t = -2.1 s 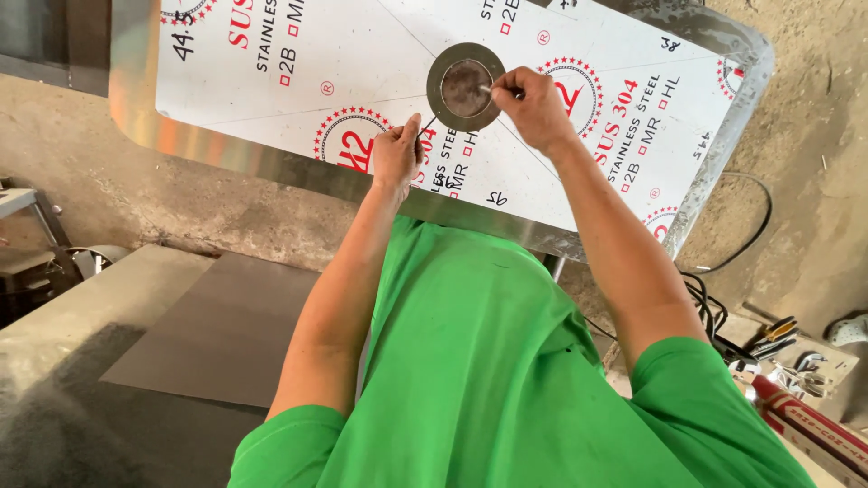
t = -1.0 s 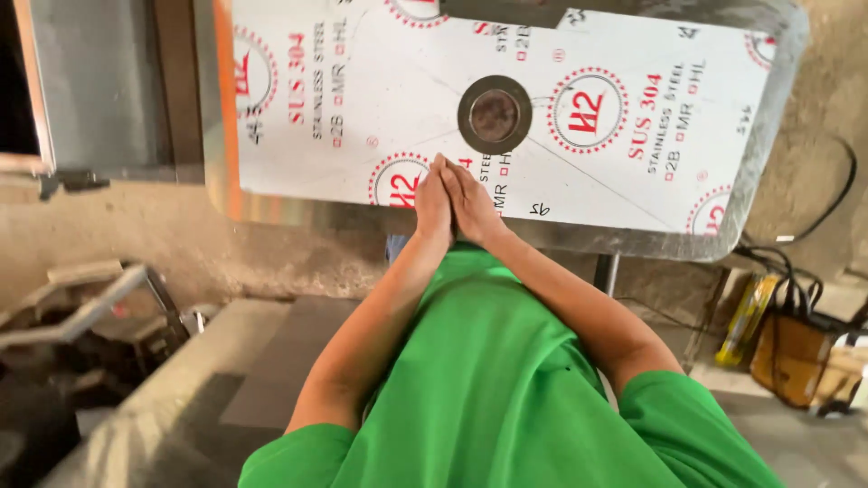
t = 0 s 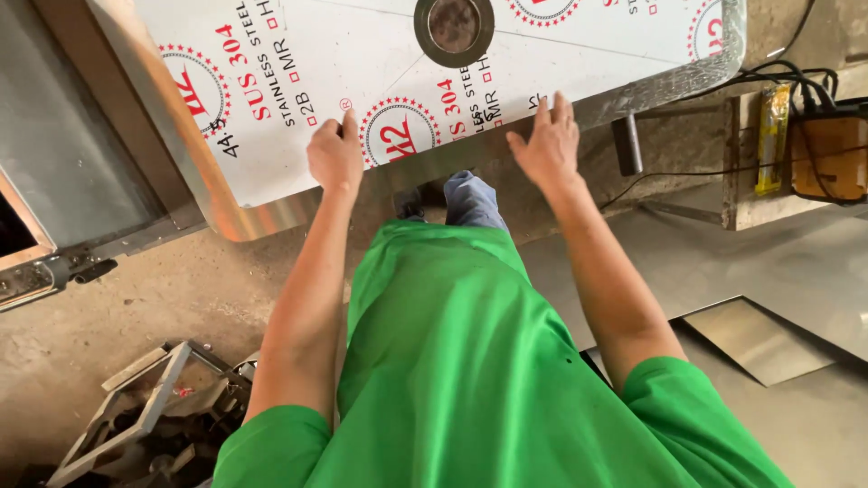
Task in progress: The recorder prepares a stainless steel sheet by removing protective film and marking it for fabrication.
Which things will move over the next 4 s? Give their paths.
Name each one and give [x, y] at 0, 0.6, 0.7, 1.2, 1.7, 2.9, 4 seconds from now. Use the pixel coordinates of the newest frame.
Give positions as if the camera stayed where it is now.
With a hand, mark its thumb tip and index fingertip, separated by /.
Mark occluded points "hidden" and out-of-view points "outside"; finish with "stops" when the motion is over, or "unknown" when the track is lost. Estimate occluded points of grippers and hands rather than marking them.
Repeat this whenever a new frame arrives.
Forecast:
left hand: [351, 113]/[349, 145] [339, 130]/[335, 153] stops
right hand: [510, 138]/[545, 98] [490, 146]/[553, 103] stops

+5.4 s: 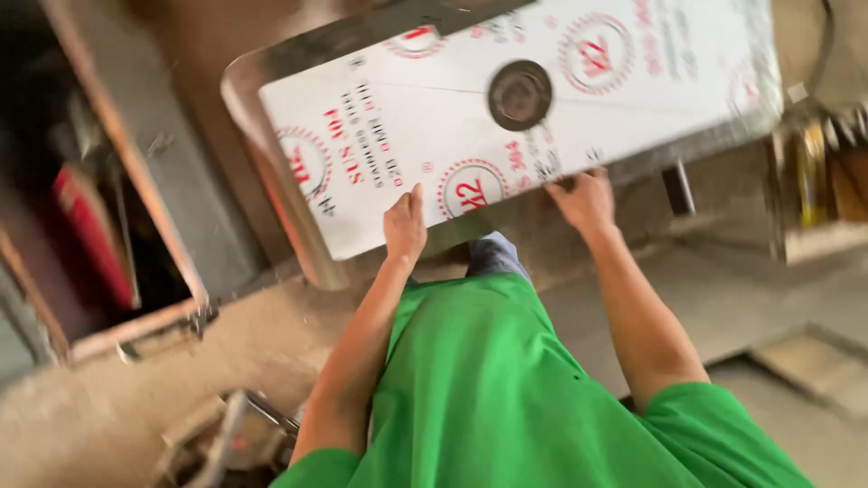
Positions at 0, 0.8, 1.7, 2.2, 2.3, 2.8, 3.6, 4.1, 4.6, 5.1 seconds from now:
left hand: [420, 188]/[419, 212] [735, 260]/[740, 223] [854, 81]/[858, 77] outside outside outside outside outside outside outside
right hand: [549, 189]/[566, 179] [738, 231]/[701, 198] outside outside outside outside outside outside outside outside

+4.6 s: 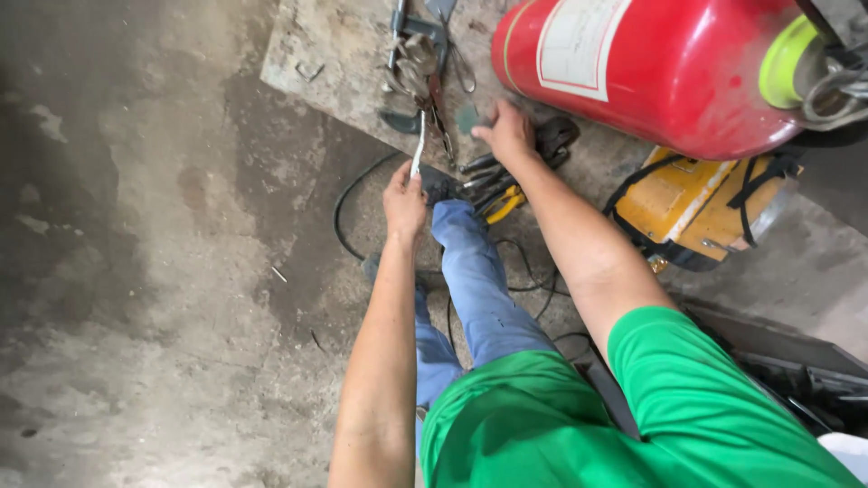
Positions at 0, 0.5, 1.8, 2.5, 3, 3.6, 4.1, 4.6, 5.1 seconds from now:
small grey-green square scraper piece: [467, 119] [384, 225] outside outside hidden hidden hidden hidden hidden
left hand: [416, 176]/[414, 164] [348, 286]/[363, 278] outside outside outside outside outside outside outside
right hand: [476, 131]/[495, 118] [409, 222]/[399, 203] outside outside outside outside outside outside outside

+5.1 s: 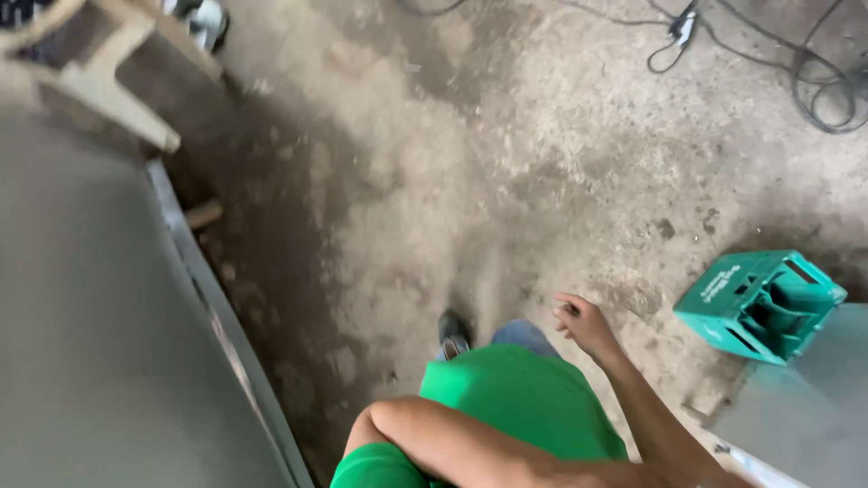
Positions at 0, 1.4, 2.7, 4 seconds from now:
right hand: [558, 313]/[556, 302] outside outside outside

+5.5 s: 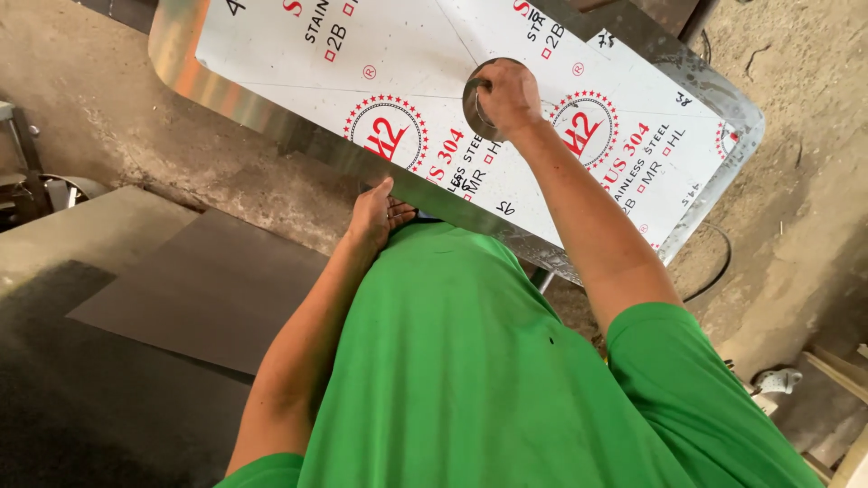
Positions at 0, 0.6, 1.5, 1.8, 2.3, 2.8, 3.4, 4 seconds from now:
stainless steel sheet with round hole: [481, 98] [483, 99] [496, 99] [495, 104] [490, 143] [521, 186] [477, 58] [527, 148]
small grey-green square scraper piece: [481, 84] [477, 90] [485, 198] [488, 229] [532, 279] [794, 286] outside [800, 144]
left hand: [387, 178]/[404, 188] [389, 177]/[405, 187] [366, 168]/[375, 179] [361, 162]/[373, 177] [342, 224]/[353, 245] [282, 182]/[347, 199] [542, 193]/[546, 147] [528, 212]/[503, 189]
right hand: [478, 85]/[474, 80] [474, 93]/[471, 90] [499, 225]/[511, 202] [491, 240]/[510, 209] [534, 297]/[537, 264] [727, 309]/[751, 306] [772, 237]/[822, 245] [761, 159]/[776, 169]

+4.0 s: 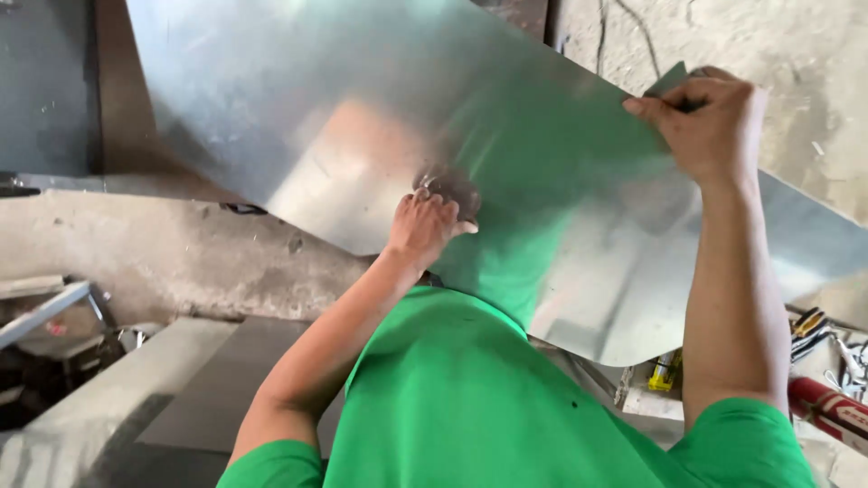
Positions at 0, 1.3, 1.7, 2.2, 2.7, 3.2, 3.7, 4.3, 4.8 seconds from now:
stainless steel sheet with round hole: [454, 176] [428, 192] [425, 195] [406, 194] [393, 195] [388, 197] [382, 199] [372, 206] [377, 199]
small grey-green square scraper piece: [669, 83] [548, 234] [459, 195] [428, 239] [438, 171] [428, 154] [423, 152] [420, 157] [417, 161]
left hand: [473, 230]/[447, 218] [391, 269]/[389, 294] [333, 276]/[353, 278] [318, 284]/[350, 291] [309, 286]/[341, 295] [309, 287]/[342, 302] stops
right hand: [642, 109]/[663, 111] [553, 223]/[566, 193] [458, 191]/[460, 190] [428, 239]/[437, 235] [442, 166]/[447, 153] [433, 153]/[429, 140] [430, 157]/[422, 145] [408, 196]/[402, 193] [417, 162]/[415, 155]

